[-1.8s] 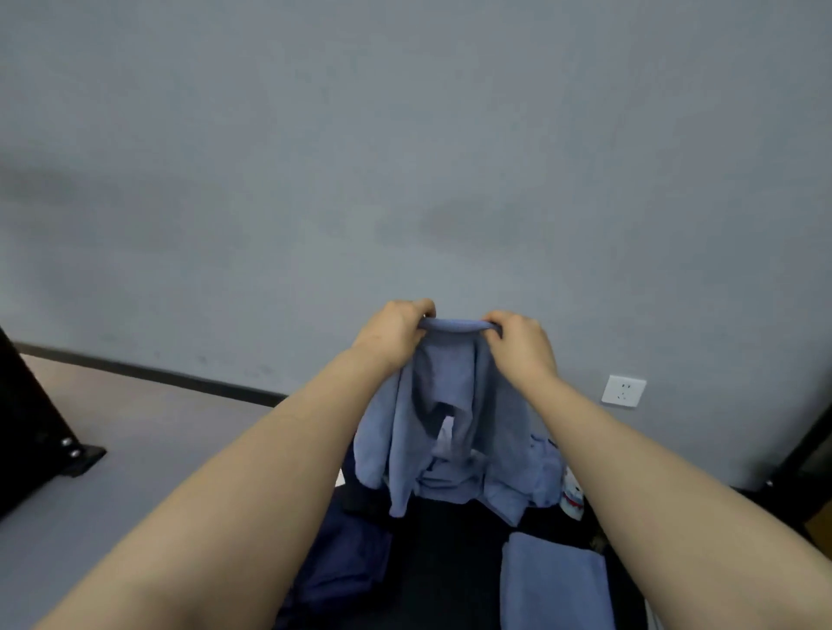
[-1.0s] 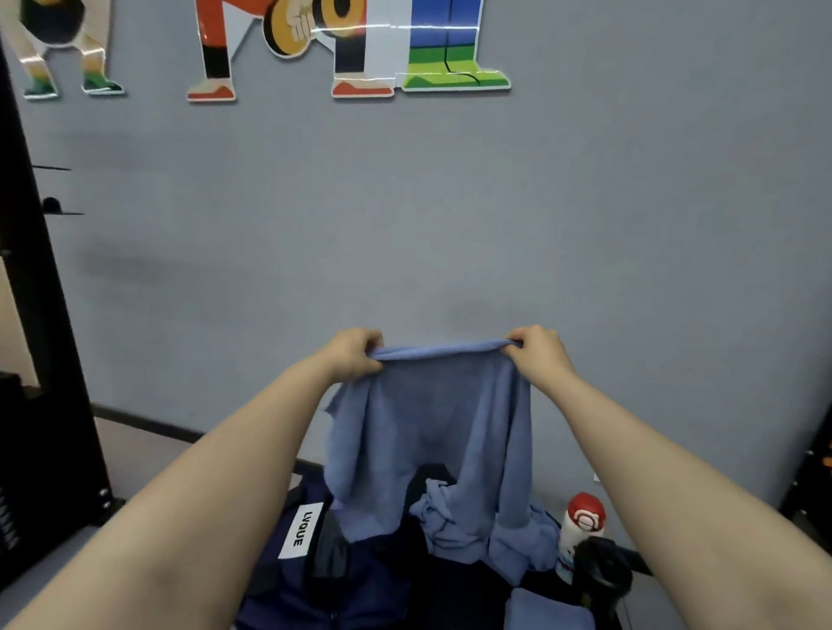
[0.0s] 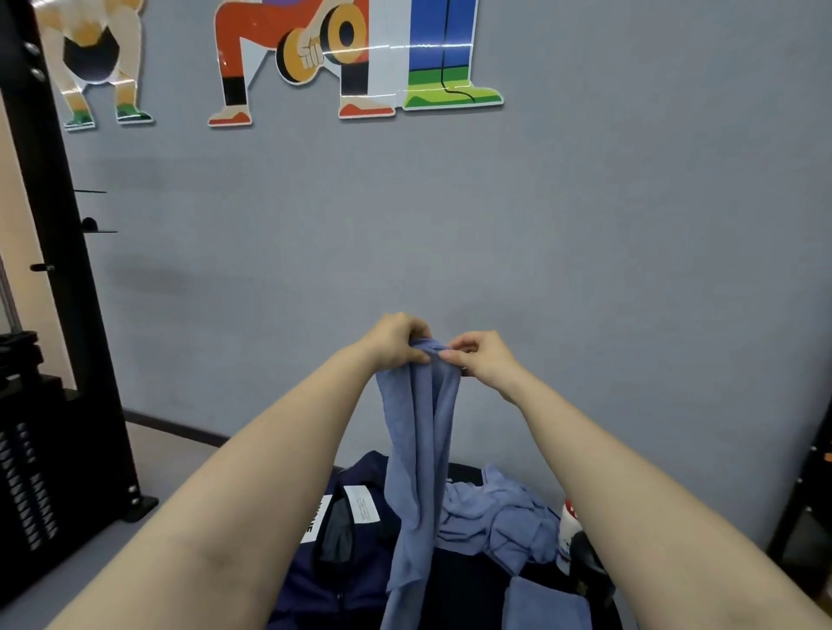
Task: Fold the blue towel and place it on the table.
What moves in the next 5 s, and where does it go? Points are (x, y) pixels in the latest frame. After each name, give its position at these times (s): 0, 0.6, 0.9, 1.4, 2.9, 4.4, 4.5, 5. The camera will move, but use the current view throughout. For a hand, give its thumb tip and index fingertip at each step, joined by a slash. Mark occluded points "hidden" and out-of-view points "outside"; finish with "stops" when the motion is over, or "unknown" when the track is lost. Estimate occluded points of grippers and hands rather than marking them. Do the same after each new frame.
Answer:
blue towel: (416, 468) (422, 475) (441, 479) (446, 458) (468, 557) outside outside outside
left hand: (425, 357)/(426, 345) (434, 338)/(432, 337) (420, 364)/(421, 361) (361, 343)/(374, 338) (338, 295)/(352, 300) (351, 532)/(357, 534) (349, 562)/(355, 564) outside
right hand: (440, 356)/(443, 354) (440, 355)/(448, 353) (458, 328)/(455, 330) (508, 290)/(503, 290) (647, 326)/(629, 330) (529, 549)/(526, 545) (530, 578)/(526, 576) outside

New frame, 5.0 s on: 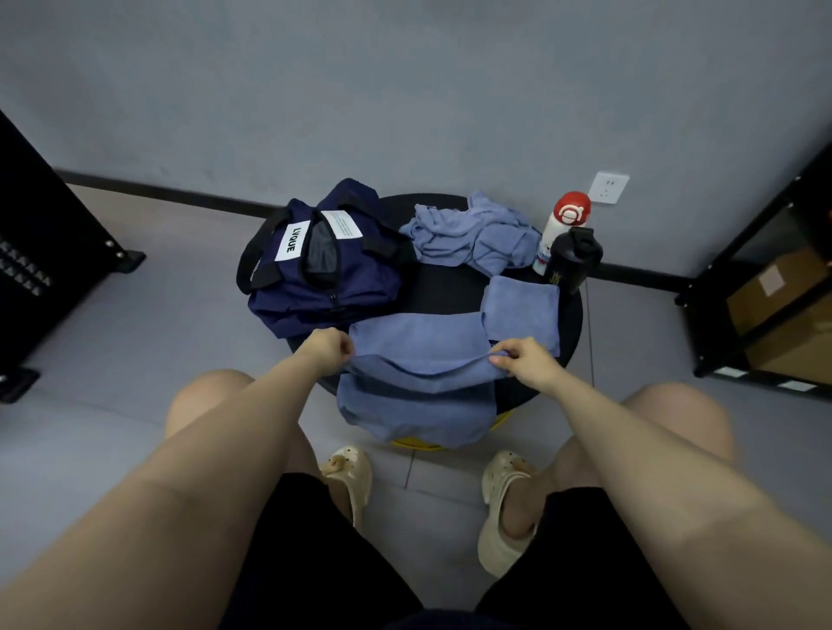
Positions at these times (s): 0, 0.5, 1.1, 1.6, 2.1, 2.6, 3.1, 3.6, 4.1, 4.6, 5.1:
blue towel: (420, 370) (420, 384) (417, 372) (417, 371) (418, 372) (423, 354) (427, 320) (432, 308) (429, 309) (428, 306) (441, 322)
left hand: (340, 355)/(344, 363) (338, 390)/(349, 391) (357, 323)/(358, 322) (357, 326)/(361, 320) (364, 323)/(362, 327) (367, 293)/(366, 290) (344, 251)/(344, 242) (343, 253)/(345, 229) (329, 247)/(330, 230) (321, 247)/(327, 243) (332, 262)/(332, 265)
right hand: (493, 356)/(490, 361) (490, 417)/(482, 411) (487, 326)/(485, 323) (481, 311)/(479, 310) (489, 310)/(484, 315) (506, 297)/(501, 295) (526, 256)/(527, 254) (537, 273)/(535, 259) (540, 252)/(544, 240) (546, 252)/(549, 248) (555, 260)/(554, 255)

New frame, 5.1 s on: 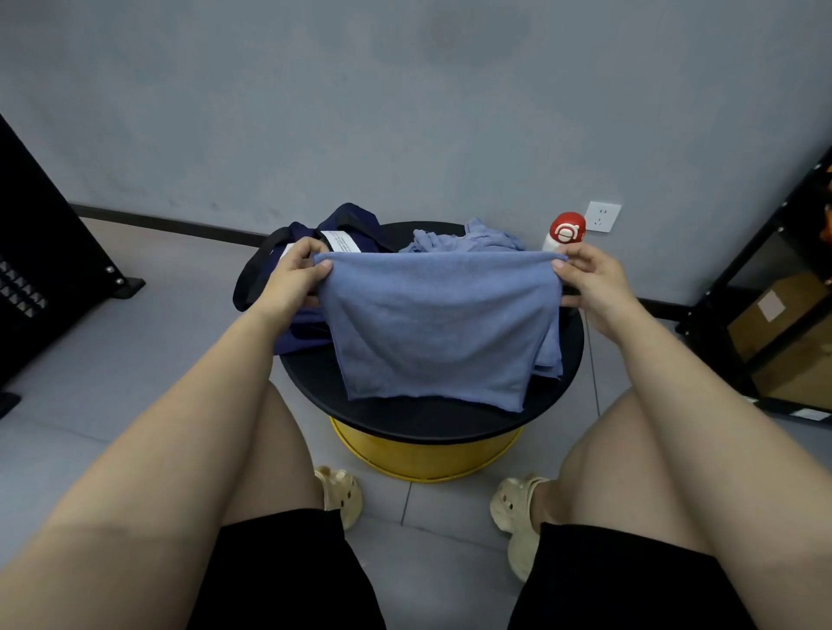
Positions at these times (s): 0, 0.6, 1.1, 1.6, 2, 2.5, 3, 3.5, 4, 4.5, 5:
blue towel: (438, 325) (423, 373) (418, 362) (423, 365) (423, 386) (424, 403) (422, 407) stops
left hand: (328, 262)/(327, 262) (329, 308)/(327, 310) (326, 289)/(326, 287) (333, 298)/(347, 296) (337, 331)/(348, 331) (332, 398)/(344, 400) (346, 417)/(354, 409) (413, 399)/(410, 370) (389, 395)/(384, 369) (350, 390)/(335, 372) (348, 395)/(332, 405)
right hand: (553, 262)/(553, 255) (513, 306)/(513, 304) (503, 284)/(500, 282) (510, 291)/(507, 289) (515, 338)/(512, 336) (515, 406)/(513, 406) (489, 427)/(495, 426) (432, 402)/(433, 373) (461, 401)/(468, 374) (458, 399)/(469, 372) (418, 405)/(423, 377)

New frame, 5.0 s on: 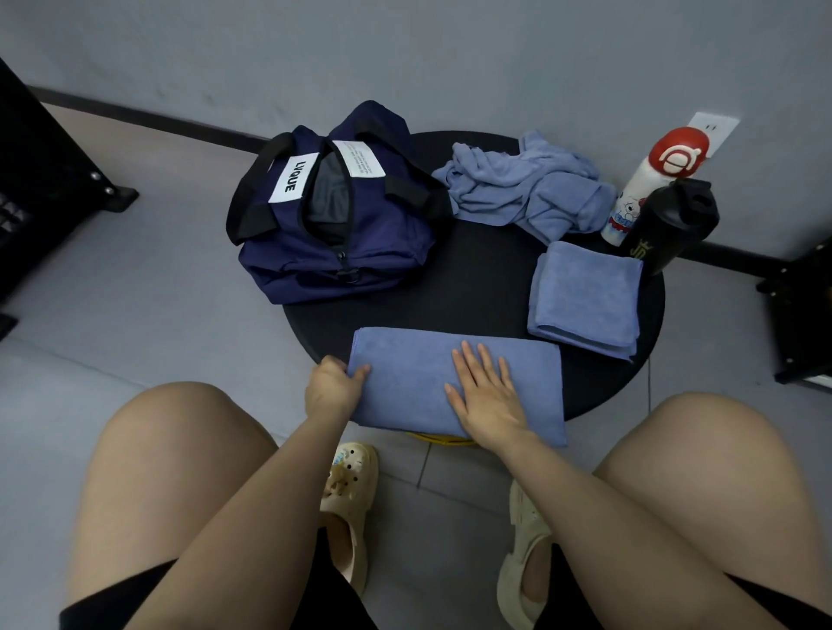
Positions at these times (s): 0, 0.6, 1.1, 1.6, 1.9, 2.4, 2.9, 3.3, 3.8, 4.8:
blue towel: (449, 383) (415, 364) (425, 363) (440, 359) (444, 360) (464, 361) (467, 361) (464, 364) (464, 364) (472, 358)
left hand: (364, 362)/(345, 372) (325, 340)/(317, 343) (367, 334)/(375, 326) (431, 384)/(426, 336) (448, 386)/(440, 334) (498, 389)/(495, 347) (503, 379)/(500, 339) (448, 356)/(437, 321) (451, 360)/(439, 326) (437, 347)/(430, 340)
right hand: (449, 382)/(457, 345) (416, 364)/(423, 330) (439, 358)/(447, 332) (439, 336)/(439, 333) (469, 336)/(471, 331) (510, 345)/(513, 339) (513, 339)/(522, 316) (473, 360)/(478, 326) (472, 364)/(478, 330) (498, 358)/(509, 346)

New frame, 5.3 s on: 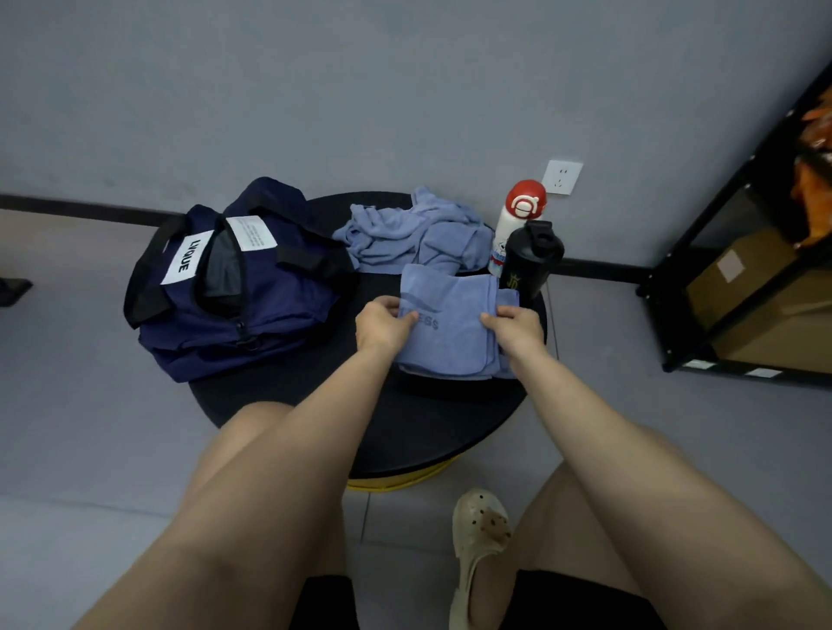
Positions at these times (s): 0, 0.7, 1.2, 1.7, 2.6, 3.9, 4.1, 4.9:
blue towel: (449, 322) (479, 315) (480, 313) (476, 305) stops
blue towel: (400, 234) (400, 234) (400, 234) (400, 234) (400, 234) (398, 218) (393, 200) (328, 38)
left hand: (414, 311)/(402, 306) (448, 312)/(435, 307) (455, 302)/(448, 279) (457, 323)/(452, 296) (414, 263)/(408, 240) (373, 176)/(378, 179) (370, 132)/(378, 136) outside
right hand: (482, 316)/(483, 312) (511, 319)/(515, 317) (507, 295)/(514, 277) (480, 329)/(491, 301) (442, 257)/(451, 234) (414, 190)/(404, 195) (414, 147)/(410, 151) outside

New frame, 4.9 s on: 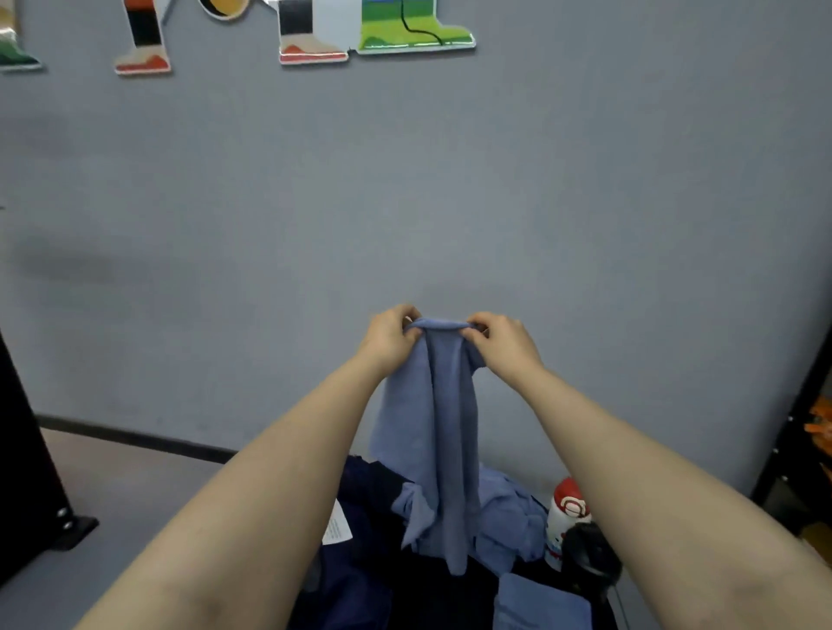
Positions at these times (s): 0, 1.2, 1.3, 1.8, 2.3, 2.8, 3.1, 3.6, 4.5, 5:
blue towel: (433, 435) (395, 489) (399, 500) (443, 532) (379, 496) (399, 524) (400, 524) (413, 489) (426, 489) (459, 549)
left hand: (414, 327)/(417, 323) (370, 316)/(375, 317) (369, 327)/(374, 328) (411, 337)/(406, 335) (357, 337)/(359, 334) (403, 330)/(400, 327) (404, 326)/(401, 321) (403, 291)/(403, 293) (271, 238)/(280, 232) (236, 225)/(250, 220)
right hand: (464, 328)/(461, 333) (438, 332)/(433, 339) (435, 323)/(430, 332) (421, 314)/(412, 316) (443, 337)/(439, 337) (405, 321)/(413, 315) (438, 329)/(434, 325) (454, 355)/(444, 355) (564, 278)/(556, 279) (648, 238)/(626, 240)

